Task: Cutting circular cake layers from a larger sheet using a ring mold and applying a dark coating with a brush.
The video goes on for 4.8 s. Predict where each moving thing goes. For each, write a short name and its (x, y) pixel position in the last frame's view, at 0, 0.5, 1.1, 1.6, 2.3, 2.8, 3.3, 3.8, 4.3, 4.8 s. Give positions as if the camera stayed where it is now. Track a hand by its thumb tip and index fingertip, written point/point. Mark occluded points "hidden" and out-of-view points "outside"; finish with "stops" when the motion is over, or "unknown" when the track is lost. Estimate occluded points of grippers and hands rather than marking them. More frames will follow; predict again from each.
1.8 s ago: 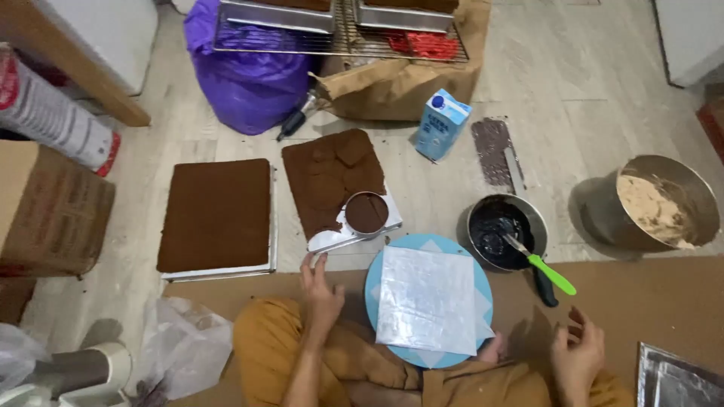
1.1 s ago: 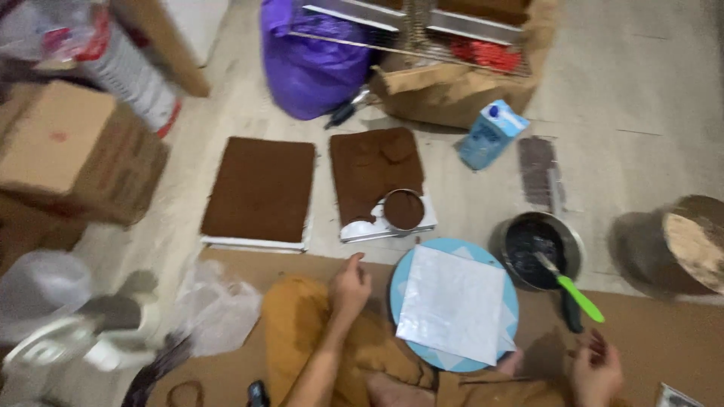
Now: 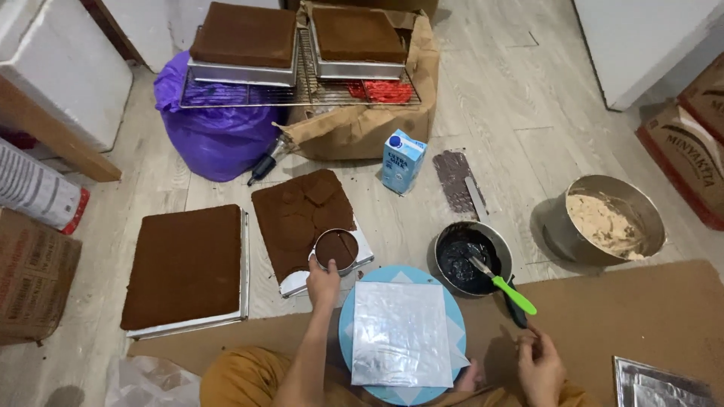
metal ring mold: (336, 250) (335, 248) (333, 247) (259, 251) (193, 282) stops
long black-handled knife: (493, 249) (493, 249) (493, 249) (493, 249) (493, 249) (493, 249) (492, 245) (524, 256) (437, 252) (326, 196)
left hand: (330, 260)/(311, 254) (323, 265)/(311, 256) (320, 263)/(307, 251) (244, 276)/(241, 259) (183, 305)/(175, 298) (261, 312)/(257, 297) (296, 316)/(296, 307) (296, 302)/(289, 299) (286, 292)/(279, 293) (287, 294)/(280, 290)
right hand: (528, 338)/(527, 325) (527, 337)/(525, 324) (524, 334)/(521, 324) (526, 331)/(523, 321) (524, 333)/(517, 322) (541, 340)/(541, 323) (502, 310)/(514, 288) (552, 321)/(555, 320) (443, 280)/(450, 281) (356, 243)/(370, 252)

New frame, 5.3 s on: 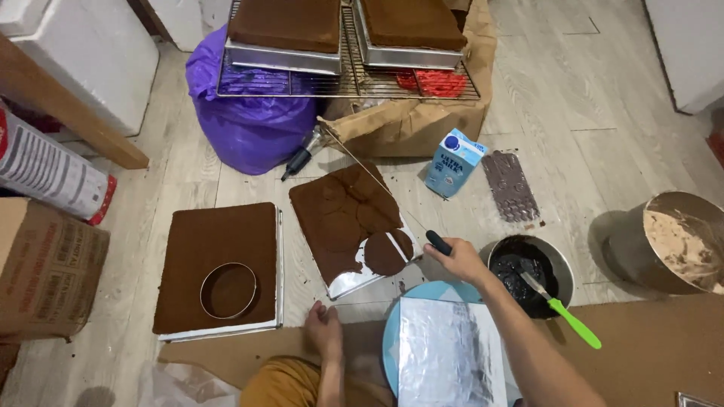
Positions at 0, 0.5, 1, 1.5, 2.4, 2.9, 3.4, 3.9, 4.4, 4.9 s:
long black-handled knife: (393, 196) (399, 188) (381, 199) (398, 194) (470, 274) (452, 259) (438, 250) (426, 245) (422, 241) (423, 239)
tray with cut-up chocolate cake sheet: (353, 228) (350, 224) (350, 228) (342, 229) (345, 241) stops
left hand: (330, 308)/(321, 302) (333, 298)/(322, 292) (334, 299)/(321, 293) (338, 287)/(339, 284) (318, 304)/(330, 298) (322, 305)/(336, 295) (324, 303)/(337, 295) (323, 304)/(336, 296) (321, 301)/(340, 291) (319, 302)/(336, 290)
right hand: (424, 247)/(443, 259) (414, 243)/(428, 256) (409, 253)/(431, 259) (413, 262)/(407, 267) (526, 292)/(533, 280) (491, 276)/(503, 276) (472, 275)/(484, 268) (451, 275)/(465, 276) stops

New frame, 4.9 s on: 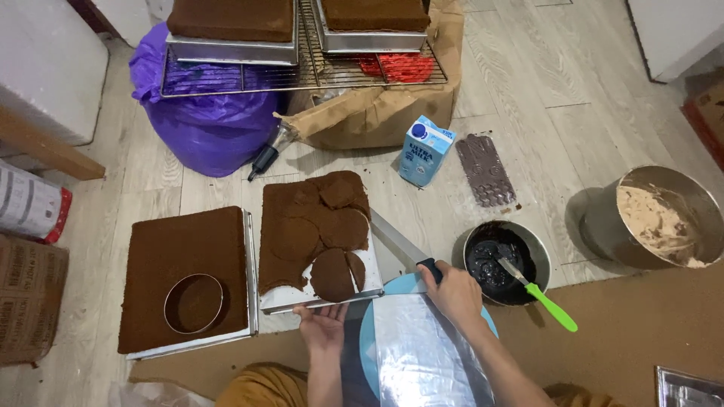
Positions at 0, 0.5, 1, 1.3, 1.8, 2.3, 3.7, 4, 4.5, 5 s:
long black-handled knife: (394, 235) (401, 231) (408, 233) (406, 233) (414, 227) (395, 267) (397, 239) (372, 246) (421, 252) (549, 212)
round chocolate cake layer: (340, 189) (341, 179) (347, 185) (346, 186) (350, 183) (309, 235) stops
small chocolate cake scrap: hidden (366, 198) (373, 203) (373, 203) (374, 199) (349, 200) (350, 214) (322, 220) (278, 214) (274, 200)
left hand: (293, 308)/(312, 293) (294, 304)/(314, 290) (301, 304)/(318, 313) (342, 219)/(329, 203) (348, 204)/(337, 181) (309, 249)/(289, 230) (363, 225)/(321, 207) (331, 223)/(313, 217) (285, 218)/(273, 210) (286, 204)/(276, 195)
right hand: (421, 267)/(436, 268) (429, 268)/(446, 281) (434, 267)/(454, 285) (435, 267)/(451, 269) (445, 260)/(459, 260) (424, 287)/(436, 280) (441, 283)/(454, 271) (416, 291)/(434, 280) (471, 304)/(480, 298) (575, 274)/(588, 269)

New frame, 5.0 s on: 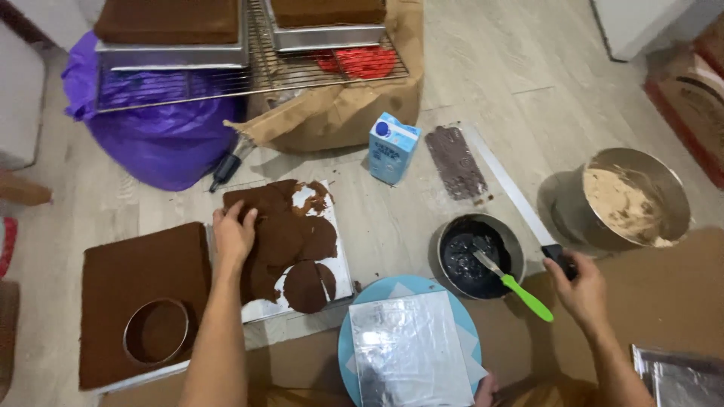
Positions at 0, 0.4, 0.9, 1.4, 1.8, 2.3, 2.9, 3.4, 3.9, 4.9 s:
long black-handled knife: (518, 201) (509, 217) (504, 218) (511, 228) stops
round chocolate cake layer: (279, 239) (282, 236) (282, 235) (307, 235) (343, 284) (411, 348) (407, 345) stops
left hand: (252, 211)/(241, 201) (263, 233)/(243, 239) (276, 232)/(255, 233) (299, 234)/(282, 225) (340, 282)/(321, 262) (418, 350)/(403, 327) (409, 377)/(381, 325) (406, 382)/(382, 324) (419, 371)/(403, 309) (411, 342)/(385, 315)
right hand: (547, 261)/(560, 254) (536, 267)/(546, 262) (542, 266)/(552, 260) (568, 311)/(577, 295) (475, 346)/(463, 331) (433, 348)/(430, 336) (436, 348)/(432, 332) (435, 349)/(433, 332) (502, 363)/(501, 347) (513, 297)/(526, 283)

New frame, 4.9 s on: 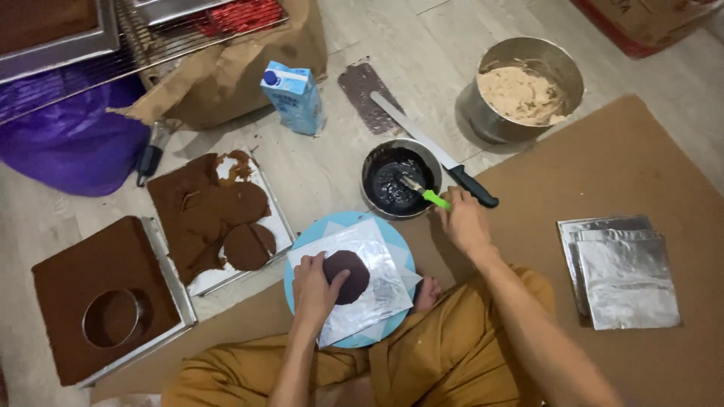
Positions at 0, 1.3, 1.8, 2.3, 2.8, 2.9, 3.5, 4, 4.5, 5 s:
green-handled spatula: (428, 194) (393, 273) (418, 256) (436, 237) (435, 233) (434, 230) (430, 231) (435, 206) (423, 197) (409, 208)
round chocolate cake layer: (344, 276) (300, 283) (313, 284) (353, 278) (347, 272) stops
left hand: (348, 271)/(324, 255) (279, 276)/(283, 266) (297, 277)/(298, 268) (358, 267)/(351, 261) (363, 280)/(331, 245) (377, 299)/(344, 245) (368, 303)/(319, 255) (364, 300)/(337, 265) (361, 299)/(336, 266) (354, 298)/(329, 266)
right hand: (440, 209)/(450, 193) (417, 277)/(404, 265) (448, 264)/(438, 250) (449, 251)/(445, 238) (450, 246)/(446, 234) (449, 247)/(446, 234) (447, 246)/(445, 236) (459, 225)/(455, 219) (444, 202)/(440, 201) (429, 208)/(425, 219)

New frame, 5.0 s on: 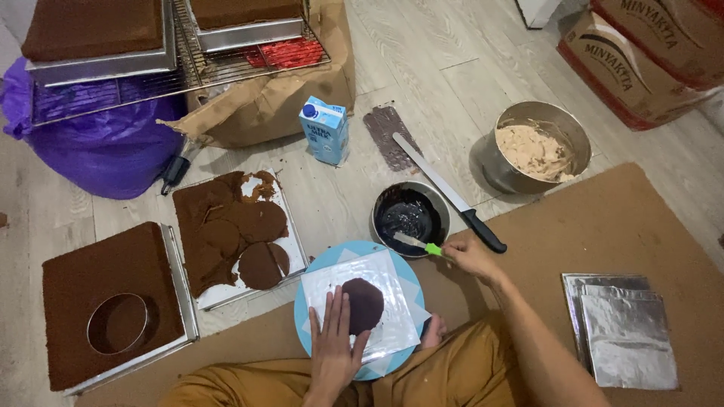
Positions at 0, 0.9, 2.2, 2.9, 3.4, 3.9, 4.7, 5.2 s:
green-handled spatula: (425, 245) (411, 295) (392, 297) (391, 302) (409, 292) (390, 320) (399, 335) (416, 314)
left hand: (367, 329)/(346, 294) (310, 323)/(297, 302) (316, 320)/(300, 301) stops
right hand: (444, 247)/(438, 258) (436, 305)/(427, 296) (419, 307)/(407, 289) (421, 310)/(405, 295) (432, 309)/(424, 289) (411, 335)/(403, 315) (426, 343)/(410, 328) (438, 314)/(439, 331)

